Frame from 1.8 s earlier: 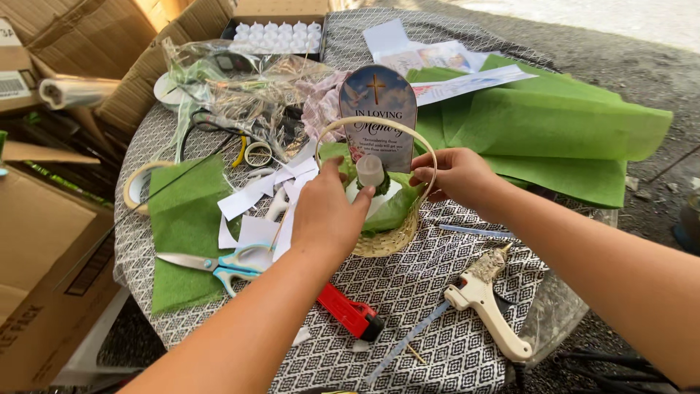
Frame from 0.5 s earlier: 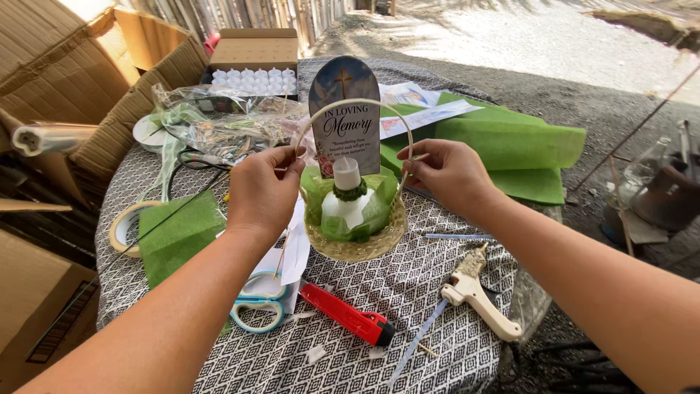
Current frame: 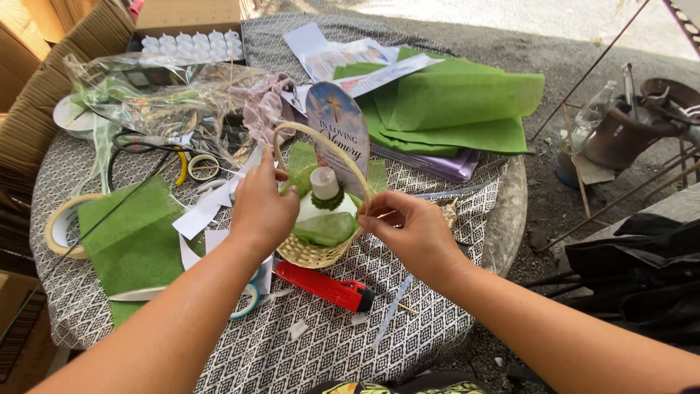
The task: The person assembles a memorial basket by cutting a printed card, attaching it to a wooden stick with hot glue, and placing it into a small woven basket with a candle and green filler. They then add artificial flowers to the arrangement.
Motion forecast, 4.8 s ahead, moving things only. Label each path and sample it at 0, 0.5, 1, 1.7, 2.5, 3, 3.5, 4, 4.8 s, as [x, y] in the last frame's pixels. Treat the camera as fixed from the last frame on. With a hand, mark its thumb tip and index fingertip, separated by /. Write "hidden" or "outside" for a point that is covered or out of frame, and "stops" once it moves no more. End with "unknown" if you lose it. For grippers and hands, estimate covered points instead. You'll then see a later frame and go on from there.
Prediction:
woven basket with candle and green filler: [320, 224] [344, 212] [354, 207] [352, 206] [352, 207] [350, 206] [349, 206] stops
memorial card on a wooden stick: [338, 134] [338, 134] [340, 133] [371, 91] [368, 92] [365, 98] [368, 100] [366, 110] [363, 119]
left hand: [294, 190]/[266, 143] [350, 211]/[314, 173] [361, 185]/[327, 176] [361, 210]/[323, 202] [361, 194]/[327, 187] [354, 201]/[328, 189] [349, 205]/[324, 187] [348, 209]/[321, 187] [348, 212]/[322, 181]
right hand: [363, 222]/[361, 213] [382, 179]/[379, 174] [358, 186]/[357, 178] [361, 158]/[357, 154] [361, 162]/[354, 156] [361, 166]/[356, 158] [363, 168]/[356, 162] [358, 176]/[355, 166] [360, 180]/[356, 172]

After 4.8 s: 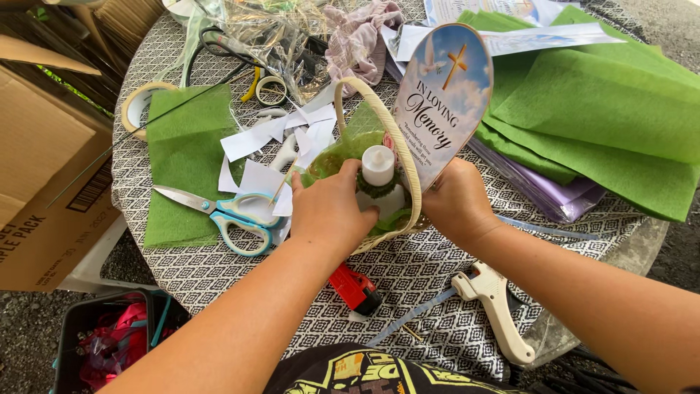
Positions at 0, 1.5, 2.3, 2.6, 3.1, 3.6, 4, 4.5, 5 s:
woven basket with candle and green filler: [377, 201] [371, 214] [306, 224] [317, 222] [318, 223] [360, 223] [365, 220] [345, 223] [351, 217]
memorial card on a wooden stick: [440, 107] [435, 115] [366, 112] [366, 112] [366, 112] [366, 112] [394, 99] [416, 116] [416, 116]
left hand: [372, 216]/[359, 166] [353, 191]/[355, 160] [316, 114]/[329, 101] [312, 130]/[323, 119] [286, 186]/[293, 180] [340, 209]/[361, 153] [342, 211]/[370, 157] [315, 211]/[332, 174] [265, 224]/[273, 223]
right hand: [403, 183]/[404, 170] [444, 170]/[440, 157] [412, 219]/[423, 199] [437, 193]/[447, 177] [446, 242]/[446, 234] [468, 180]/[476, 170] [432, 161]/[436, 155] [482, 203]/[483, 197] [430, 207]/[435, 191]

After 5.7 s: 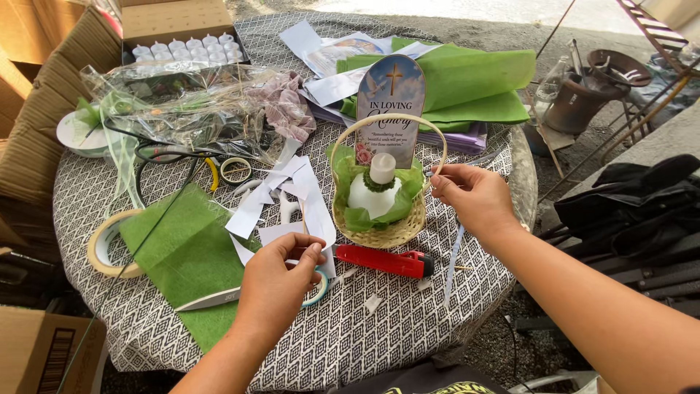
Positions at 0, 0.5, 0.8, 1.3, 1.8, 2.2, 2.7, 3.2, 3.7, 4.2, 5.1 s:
woven basket with candle and green filler: [378, 201] [373, 210] [373, 210] [373, 210] [382, 201] [373, 190] [391, 193] [393, 192] [406, 186] [415, 186] [444, 188]
memorial card on a wooden stick: [389, 109] [389, 109] [389, 109] [389, 109] [389, 109] [389, 109] [389, 109] [427, 128] [493, 62] [443, 81] [435, 72]
left hand: [318, 249]/[324, 248] [357, 209]/[357, 209] [375, 170]/[316, 137] [387, 166]/[330, 136] [366, 119]/[364, 107] [350, 113]/[356, 99] [424, 114]/[373, 94] [425, 119]/[374, 94] [432, 113]/[379, 88] [421, 118]/[384, 90] [456, 110]/[446, 115]
right hand: [435, 179]/[431, 173] [433, 209]/[428, 197] [434, 174]/[427, 172] [442, 147]/[434, 150] [450, 160]/[442, 151] [440, 176]/[431, 169] [445, 182]/[442, 175] [417, 179]/[411, 169] [445, 125]/[440, 117] [454, 129]/[448, 129] [422, 136]/[409, 139]

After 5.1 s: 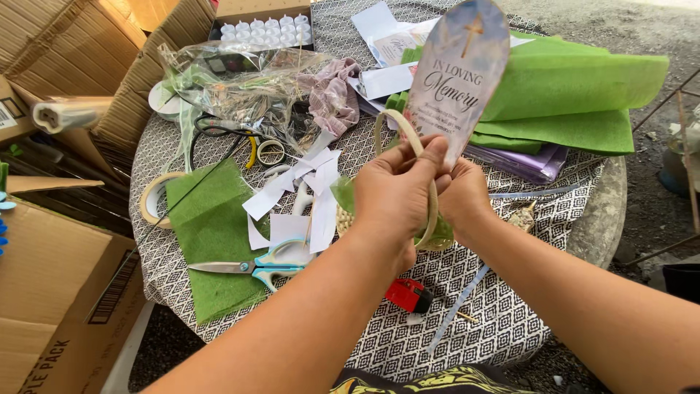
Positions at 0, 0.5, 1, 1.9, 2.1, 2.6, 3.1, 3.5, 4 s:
woven basket with candle and green filler: [421, 224] [380, 214] [384, 217] [390, 217] [389, 217] [373, 189] stops
memorial card on a wooden stick: [457, 82] [416, 81] [435, 87] [430, 82] [443, 83] [480, 78] [463, 92] stops
left hand: [442, 138]/[443, 139] [332, 182]/[344, 172] [369, 161]/[377, 149] [376, 203]/[386, 178] [376, 204]/[387, 178] [345, 188]/[345, 185] [240, 262]/[248, 262] [57, 380]/[54, 362] outside
right hand: [436, 154]/[421, 155] [402, 164]/[398, 159] [399, 169]/[395, 159] [397, 160]/[397, 152] [403, 163]/[399, 158] [472, 145]/[475, 136] outside [65, 178]/[81, 173] outside/[4, 140]

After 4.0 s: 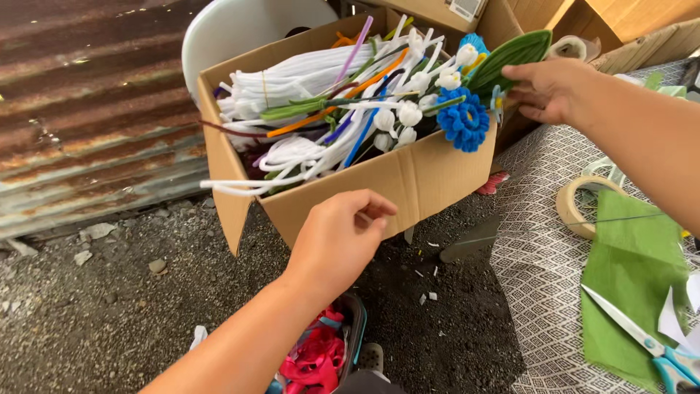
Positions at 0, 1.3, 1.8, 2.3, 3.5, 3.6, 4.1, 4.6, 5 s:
green pipe-cleaner leaf: [512, 60] outside [687, 236] stops
blue pipe-cleaner daisy: [463, 117] [419, 111] [448, 96] [526, 105] outside stops
white pipe-cleaner flower sprig: [446, 74] [446, 74] [446, 74] [446, 74] [446, 74] [438, 110] [648, 149] [644, 230] [677, 269]
white pipe-cleaner flower sprig: [398, 123] [398, 123] [398, 123] hidden [369, 104] [376, 107] [373, 109] [329, 26] [339, 26]
left hand: [381, 225]/[387, 213] [425, 121]/[419, 124] [454, 117]/[443, 109] [417, 107]/[412, 70] [378, 115]/[360, 95] [379, 119]/[365, 107] [376, 112]/[367, 99] [336, 1]/outside outside
right hand: [504, 70]/[508, 66] outside [490, 101]/[467, 125] [551, 100]/[530, 115] [478, 131]/[496, 127] [467, 107]/[481, 98] outside [655, 203]/[674, 187] [383, 139]/[389, 139]

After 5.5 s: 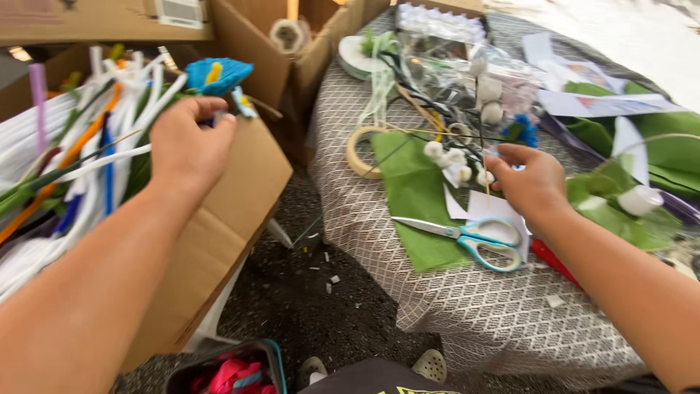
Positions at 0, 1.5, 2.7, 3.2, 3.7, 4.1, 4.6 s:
white pipe-cleaner flower sprig: [489, 93] [506, 130] [506, 130] hidden hidden hidden hidden
turquoise pipe-cleaner calla lily: [217, 74] [486, 102] [478, 120] stops
blue pipe-cleaner lily with broad petals: hidden hidden [202, 100] [209, 88] [170, 37] outside [531, 61]
bunch of assorted pipe cleaners: [82, 153] [82, 153] [88, 150] [156, 155] [111, 142] [157, 160] [137, 116]
left hand: [232, 116]/[224, 109] [483, 143]/[470, 108] [170, 127]/[133, 45] [192, 132]/[124, 53] [102, 101]/outside [174, 106]/[145, 58] [367, 59]/[371, 85]
right hand: [489, 162]/[499, 150] [430, 216]/[416, 212] [261, 89]/[253, 84] [215, 111]/[217, 87] [187, 52]/[172, 30] outside [543, 71]/[562, 45]

